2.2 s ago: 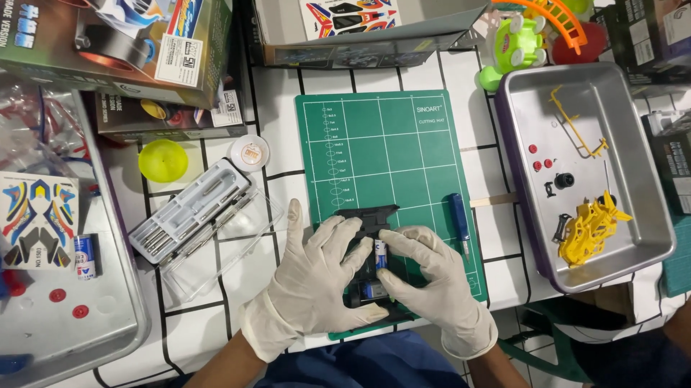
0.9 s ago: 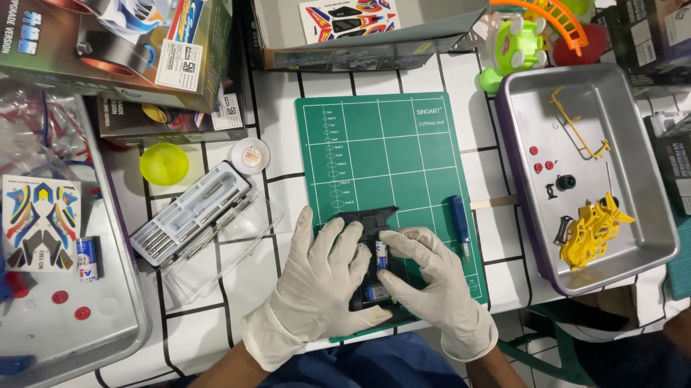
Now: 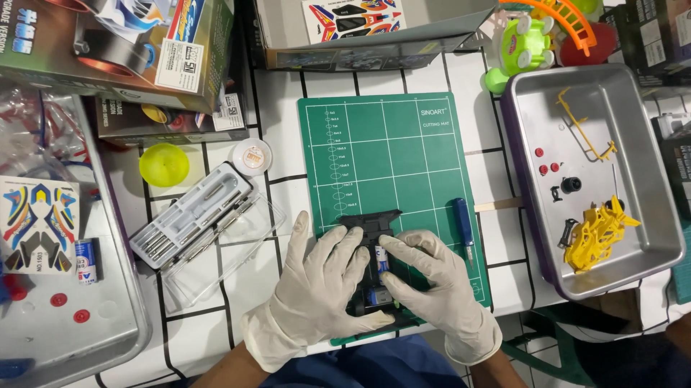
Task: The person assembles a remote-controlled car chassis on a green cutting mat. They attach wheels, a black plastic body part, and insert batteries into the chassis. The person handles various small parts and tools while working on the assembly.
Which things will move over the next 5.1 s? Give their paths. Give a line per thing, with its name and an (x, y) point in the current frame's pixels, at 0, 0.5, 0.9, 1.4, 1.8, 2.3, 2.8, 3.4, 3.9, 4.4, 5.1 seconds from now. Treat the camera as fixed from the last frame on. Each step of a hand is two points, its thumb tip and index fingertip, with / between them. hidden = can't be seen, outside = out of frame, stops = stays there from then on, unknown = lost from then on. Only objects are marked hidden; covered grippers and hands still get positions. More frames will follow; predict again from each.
blue and white AA battery: (85, 261) (85, 261) (85, 261) (85, 261) (85, 261) (85, 261) (85, 261) (88, 254) (216, 344) (397, 356) (395, 349)
left hand: (393, 326)/(368, 250) (396, 320)/(367, 244) (398, 307)/(363, 246) (365, 242)/(362, 236) (391, 300)/(365, 243) (401, 322)/(353, 247) (109, 321)/(63, 304) (78, 294)/(75, 297) outside/(214, 378) (394, 363)/(388, 371) (389, 362)/(383, 361)
right hand: (384, 274)/(384, 239) (388, 274)/(384, 254) (387, 273)/(378, 256) (387, 282)/(384, 265) (392, 275)/(380, 264) (407, 271)/(395, 258) (493, 304)/(491, 287) (471, 328)/(460, 312) (478, 359)/(488, 351) (401, 381)/(405, 359) (417, 372)/(402, 344)

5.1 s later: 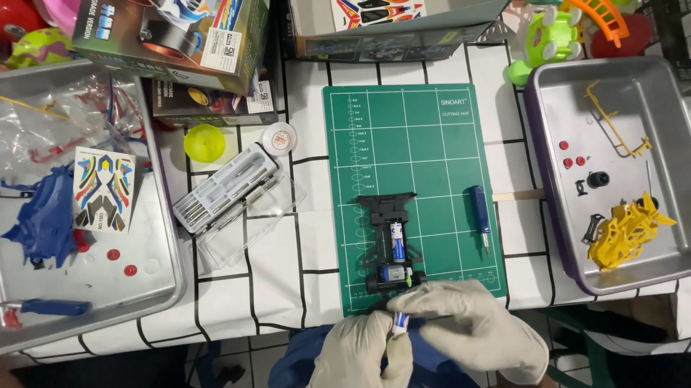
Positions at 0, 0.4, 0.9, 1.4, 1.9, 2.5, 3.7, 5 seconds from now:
blue and white AA battery: (401, 322) (412, 231) (390, 242) (388, 245) (393, 258) (392, 257) (387, 254) (389, 251)
left hand: (395, 335)/(389, 335) (419, 328)/(363, 273) (419, 312)/(365, 255) (420, 309)/(366, 252) (431, 318)/(371, 262) (412, 314)/(371, 247) (416, 314)/(376, 255) (414, 316)/(376, 254)
right hand: (417, 337)/(403, 309) (406, 246)/(412, 220) (381, 243)/(381, 227) (386, 242)/(381, 226) (392, 254)/(393, 241) (388, 266)/(388, 254) (387, 274)/(388, 267) (419, 270)/(389, 257)

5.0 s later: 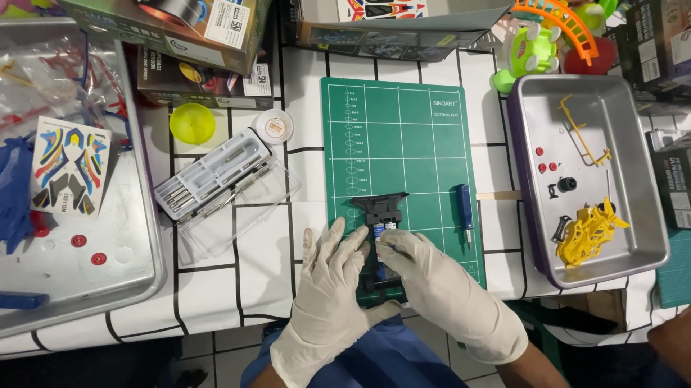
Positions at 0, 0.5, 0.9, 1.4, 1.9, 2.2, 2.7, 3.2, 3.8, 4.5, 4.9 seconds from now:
black toy car chassis: (383, 248) (389, 242) (403, 246) (413, 249) (406, 247) (403, 246) (400, 241) (399, 241) (398, 243) (398, 249) (399, 253)
blue and white AA battery: (391, 235) (391, 235) (409, 236) (414, 234) (410, 233) (407, 235) (401, 223) (400, 227) (399, 227) (400, 233) (399, 235)
blue and white AA battery: (379, 242) (383, 236) (394, 238) (402, 240) (398, 236) (393, 235) (397, 237) (394, 235) (393, 235) (393, 240) (395, 246)
left hand: (403, 306)/(366, 245) (398, 297)/(369, 239) (405, 307)/(379, 234) (412, 249)/(399, 241) (414, 261)/(403, 243) (406, 255)/(396, 242) (421, 248)/(403, 259) (415, 246)/(400, 256) (411, 243)/(383, 260) (413, 248)/(383, 266) (421, 249)/(385, 268)
right hand: (408, 262)/(379, 248) (427, 238)/(425, 208) (408, 249)/(401, 227) (401, 254)/(407, 232) (393, 251)/(398, 229) (390, 245)/(394, 226) (394, 229)/(401, 212) (412, 227)/(412, 211) (420, 228)/(412, 208) (423, 230)/(411, 215) (416, 233)/(410, 217)

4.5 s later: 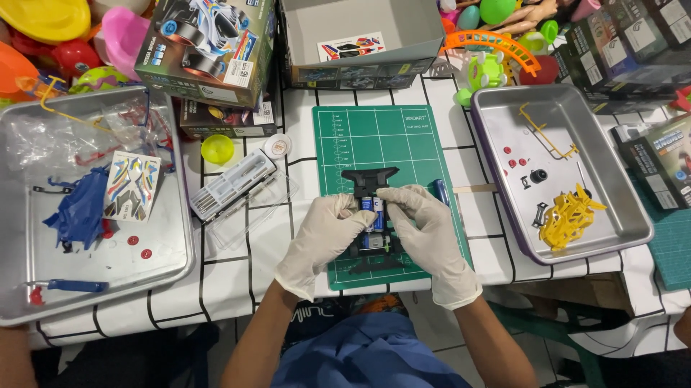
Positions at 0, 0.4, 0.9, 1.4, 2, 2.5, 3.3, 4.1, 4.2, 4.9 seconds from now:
black toy car chassis: (371, 219) (371, 220) (371, 219) (374, 228) (372, 228) (373, 229) (377, 243) (362, 217) stops
blue and white AA battery: (378, 213) (377, 215) (377, 211) (383, 222) (380, 222) (382, 223) (386, 240) (369, 211) (369, 211) (373, 216)
blue and white AA battery: (367, 212) (366, 214) (365, 212) (370, 222) (368, 222) (367, 223) (373, 239) (356, 208) stops
left hand: (382, 216)/(357, 228) (385, 213)/(356, 225) (389, 222)/(366, 227) (393, 233)/(380, 235) (387, 234)/(376, 235) (386, 235)/(369, 237) (388, 251)/(388, 247) (381, 205)/(367, 223) (384, 203)/(364, 224) (371, 210)/(347, 229)
right hand: (393, 206)/(380, 192) (388, 209)/(379, 194) (384, 211)/(393, 199) (380, 215)/(369, 198) (384, 214)/(370, 196) (384, 205)/(379, 201) (369, 215)/(377, 211) (372, 217)/(370, 194) (368, 218)/(369, 192) (373, 210)/(378, 202)

